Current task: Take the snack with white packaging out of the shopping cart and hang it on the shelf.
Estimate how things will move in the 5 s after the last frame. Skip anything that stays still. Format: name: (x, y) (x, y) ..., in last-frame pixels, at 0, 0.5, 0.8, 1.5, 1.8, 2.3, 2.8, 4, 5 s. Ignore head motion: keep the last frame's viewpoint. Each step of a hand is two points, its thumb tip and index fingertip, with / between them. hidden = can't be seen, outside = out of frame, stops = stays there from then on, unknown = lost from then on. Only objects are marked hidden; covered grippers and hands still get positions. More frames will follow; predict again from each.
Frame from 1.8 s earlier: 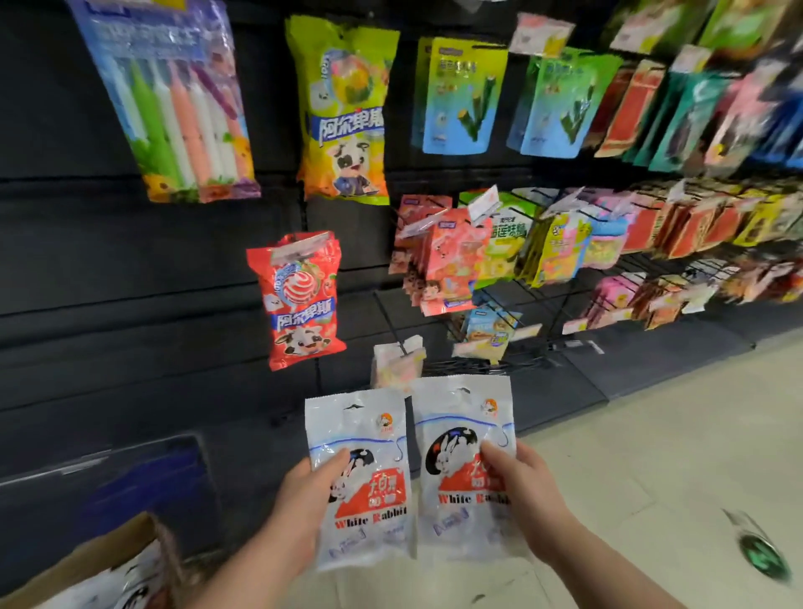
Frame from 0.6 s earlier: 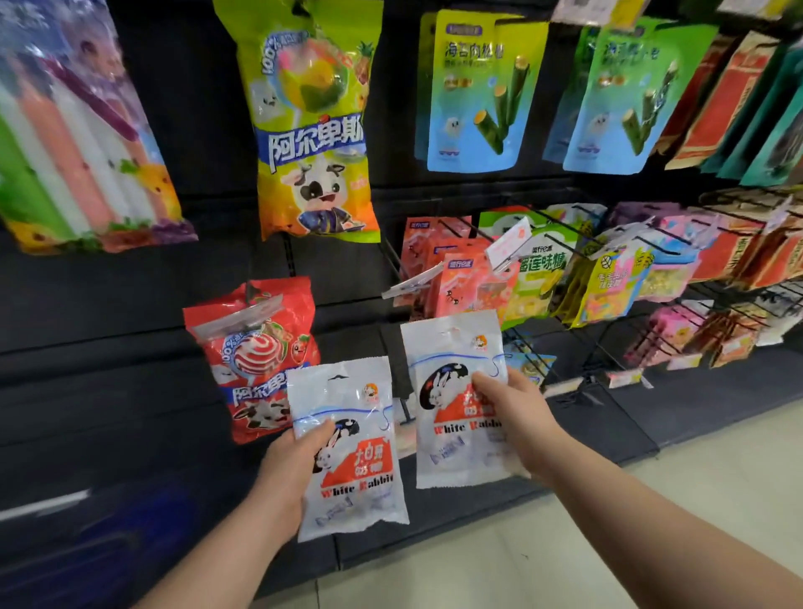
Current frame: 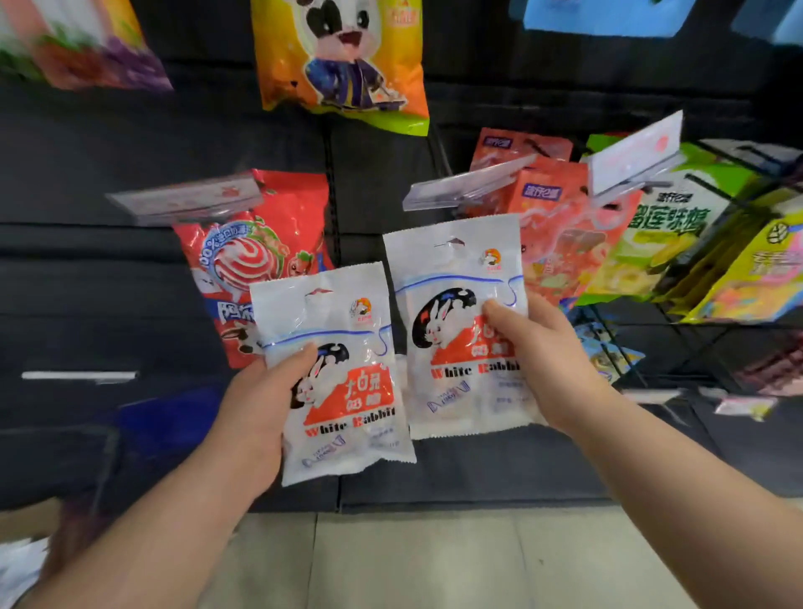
white White Rabbit candy bag: (464, 326) (461, 296) (454, 300) (455, 286) (448, 271) (448, 240) (440, 224) hidden hidden
white White Rabbit candy bag: (336, 373) (340, 347) (335, 348) (334, 359) (334, 356) (384, 348) (453, 331) (438, 262) (432, 247)
left hand: (319, 347)/(329, 338) (329, 327)/(329, 319) (322, 330)/(323, 321) (316, 340)/(322, 334) (316, 337)/(321, 330) (371, 329)/(379, 322) (444, 312)/(451, 309) (428, 253)/(418, 247) (413, 277)/(375, 232)
right hand: (484, 299)/(473, 292) (479, 272)/(475, 272) (471, 275)/(463, 272) (469, 265)/(471, 269) (463, 251)/(464, 250) (463, 253)/(466, 250) (490, 256)/(478, 257) (471, 200)/(465, 213) (476, 251)/(496, 219)

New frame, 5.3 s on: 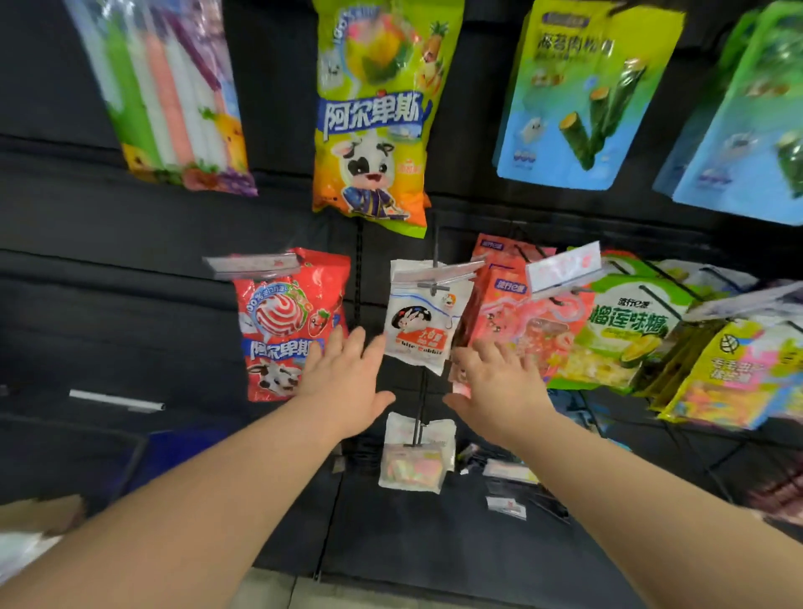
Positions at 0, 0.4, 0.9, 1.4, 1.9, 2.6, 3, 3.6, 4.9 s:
white White Rabbit candy bag: hidden (21, 604) (21, 604) (21, 604) (21, 604) (21, 604) (21, 604) (41, 602) outside
left hand: (394, 385)/(380, 324) (278, 493)/(252, 405) outside outside outside outside outside outside outside
right hand: (441, 392)/(455, 346) (352, 462)/(355, 394) outside/(28, 540) outside outside outside outside/(31, 541) (46, 567)/(93, 548) outside

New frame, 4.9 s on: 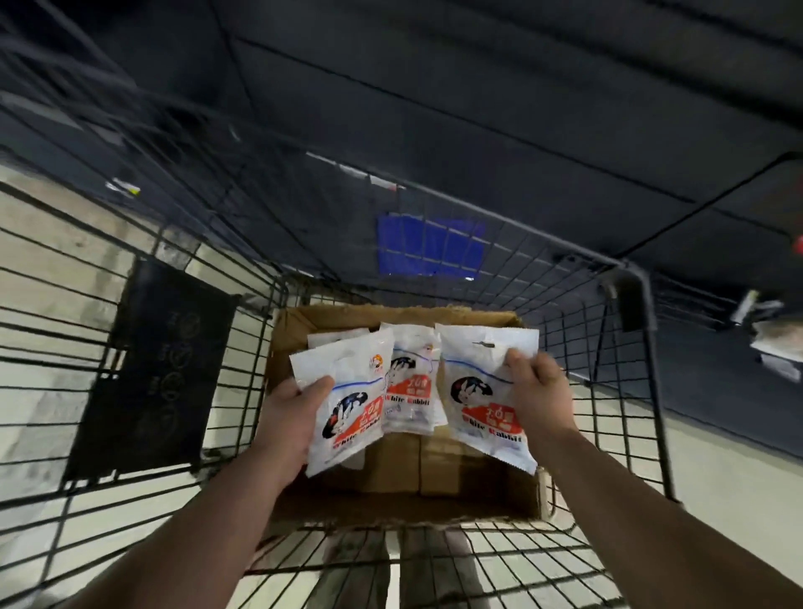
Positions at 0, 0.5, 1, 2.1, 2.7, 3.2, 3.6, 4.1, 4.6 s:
white White Rabbit candy bag: (486, 394) (681, 431) outside hidden hidden outside outside outside outside
white White Rabbit candy bag: (346, 402) (425, 361) outside hidden outside outside outside outside outside
left hand: (331, 376)/(337, 381) (433, 303)/(420, 312) outside unknown
right hand: (514, 349)/(511, 367) (751, 352)/(744, 404) outside unknown

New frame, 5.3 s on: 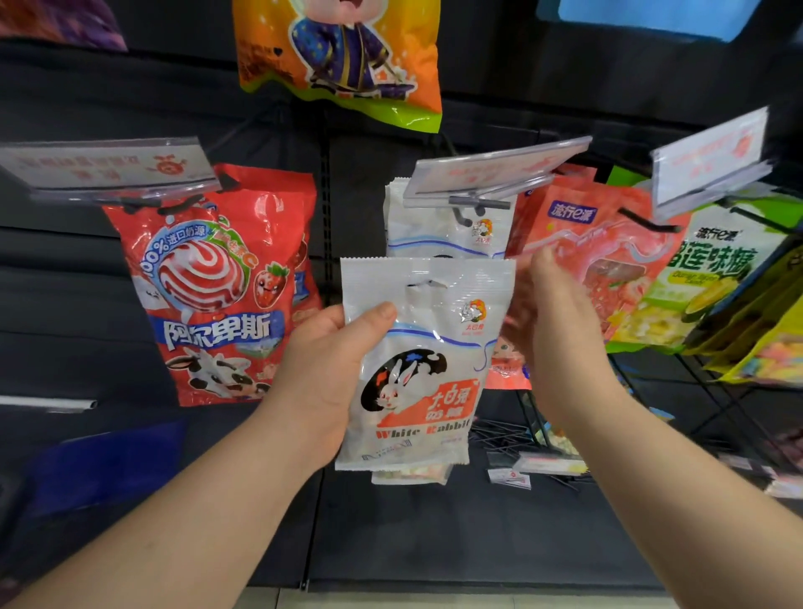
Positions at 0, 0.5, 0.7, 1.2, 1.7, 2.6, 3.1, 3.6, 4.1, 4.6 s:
white White Rabbit candy bag: (419, 364) (461, 337) (456, 314) (452, 302) (439, 274) (441, 273) (441, 273) (441, 273) (441, 273) hidden
left hand: (396, 306)/(408, 302) (441, 269)/(444, 272) (436, 251)/(437, 255) (427, 242)/(428, 248) (417, 219)/(413, 226) (412, 335)/(369, 243) (225, 577)/(103, 380) unknown
right hand: (523, 248)/(491, 268) (510, 251)/(502, 247) (505, 232)/(499, 230) (489, 222)/(489, 227) (477, 204)/(473, 228) (496, 343)/(508, 261) (427, 508)/(407, 334) unknown

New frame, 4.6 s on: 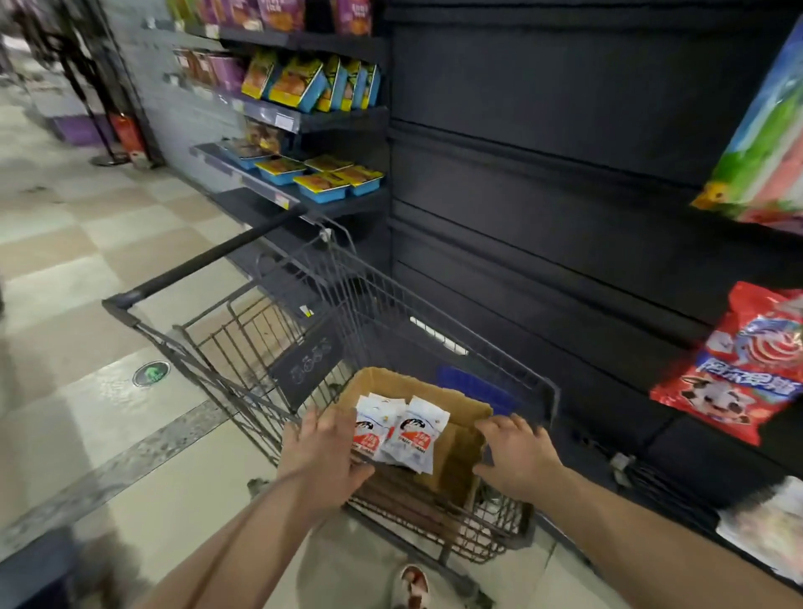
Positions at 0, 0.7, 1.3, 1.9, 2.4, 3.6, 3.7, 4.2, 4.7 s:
white White Rabbit candy bag: (417, 434) (417, 434) (417, 434) (417, 434) (417, 434) (446, 389) (450, 376) (482, 331) (630, 423)
white White Rabbit candy bag: (369, 431) (369, 431) (369, 431) (369, 431) (372, 439) (387, 377) (393, 364) (429, 311) (541, 346)
left hand: (375, 455)/(354, 397) (374, 382)/(358, 354) (377, 403)/(372, 381) (375, 422)/(362, 414) (374, 420)/(361, 411) (386, 365)/(386, 366) (391, 347)/(388, 355) (434, 290)/(426, 304) (555, 311)/(547, 327)
right hand: (468, 459)/(472, 416) (434, 385)/(441, 367) (437, 407)/(450, 398) (428, 424)/(442, 424) (433, 416)/(441, 423) (466, 379)/(459, 382) (472, 368)/(465, 372) (517, 323)/(505, 331) (715, 432)/(683, 430)

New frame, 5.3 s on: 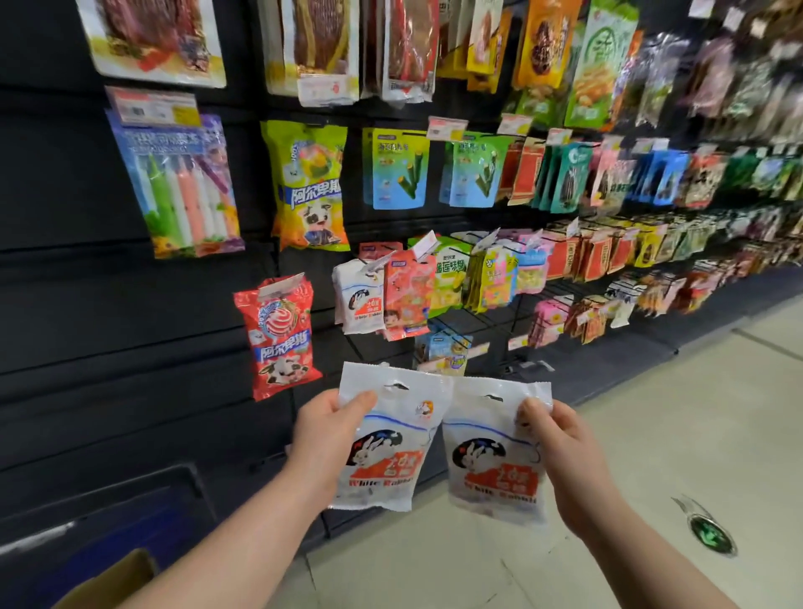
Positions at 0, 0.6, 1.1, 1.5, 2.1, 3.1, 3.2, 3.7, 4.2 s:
white White Rabbit candy bag: (494, 448) (505, 374) (458, 317) (429, 305) (391, 308) (380, 301) (379, 300) (360, 292) (369, 278)
white White Rabbit candy bag: (388, 437) (414, 366) (389, 326) (372, 321) (367, 324) (363, 321) (362, 322) (367, 322) (382, 310)
left hand: (375, 391)/(366, 408) (401, 335)/(401, 343) (376, 306)/(376, 313) (354, 307)/(355, 314) (349, 316)/(350, 316) (346, 311)/(348, 313) (346, 311)/(348, 314) (351, 312)/(353, 311) (368, 299)/(369, 299)
right hand: (522, 403)/(513, 419) (523, 342)/(515, 354) (472, 294)/(467, 302) (433, 283)/(430, 290) (387, 287)/(385, 293) (376, 277)/(376, 280) (376, 275)/(376, 282) (369, 274)/(371, 276) (387, 289)/(382, 287)

